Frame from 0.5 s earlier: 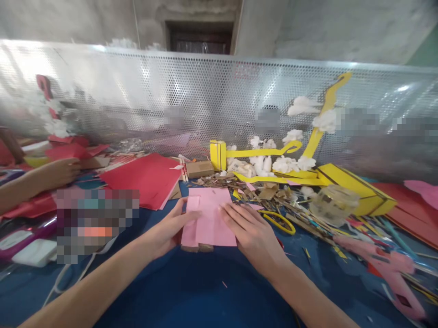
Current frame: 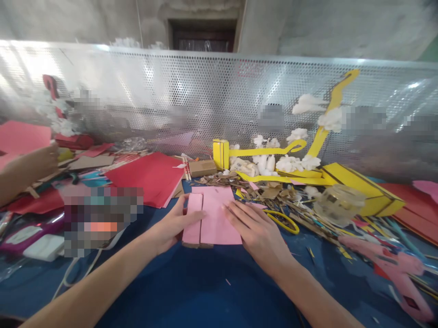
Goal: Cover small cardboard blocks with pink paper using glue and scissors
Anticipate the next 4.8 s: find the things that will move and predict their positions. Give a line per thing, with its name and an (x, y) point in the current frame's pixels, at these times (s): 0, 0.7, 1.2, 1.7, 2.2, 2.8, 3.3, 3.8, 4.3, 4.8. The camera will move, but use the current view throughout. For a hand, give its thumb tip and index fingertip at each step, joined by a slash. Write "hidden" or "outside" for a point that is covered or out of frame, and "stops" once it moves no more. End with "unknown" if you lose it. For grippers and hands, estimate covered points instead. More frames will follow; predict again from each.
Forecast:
pink paper with attached cardboard blocks: (211, 217) (211, 218) (204, 205) (205, 206) (205, 208) (195, 245) (189, 250) (193, 263) stops
slim dark craft knife: hidden hidden (246, 234) (246, 234) (246, 234) (249, 233) (272, 228) (215, 240) (223, 227) (209, 239)
left hand: (210, 211)/(199, 199) (210, 211)/(199, 198) (200, 200)/(189, 190) (203, 199)/(190, 191) (203, 203)/(188, 188) (183, 241)/(178, 217) (172, 244)/(170, 217) (169, 248)/(177, 211) (170, 249)/(179, 215) (169, 250)/(181, 218)
right hand: (244, 221)/(223, 211) (241, 222)/(221, 211) (268, 223)/(262, 220) (220, 212)/(225, 225) (247, 213)/(246, 219) (258, 236)/(250, 238) (280, 232)/(270, 231) (218, 243)/(205, 237) (227, 231)/(228, 239) (220, 247)/(204, 237)

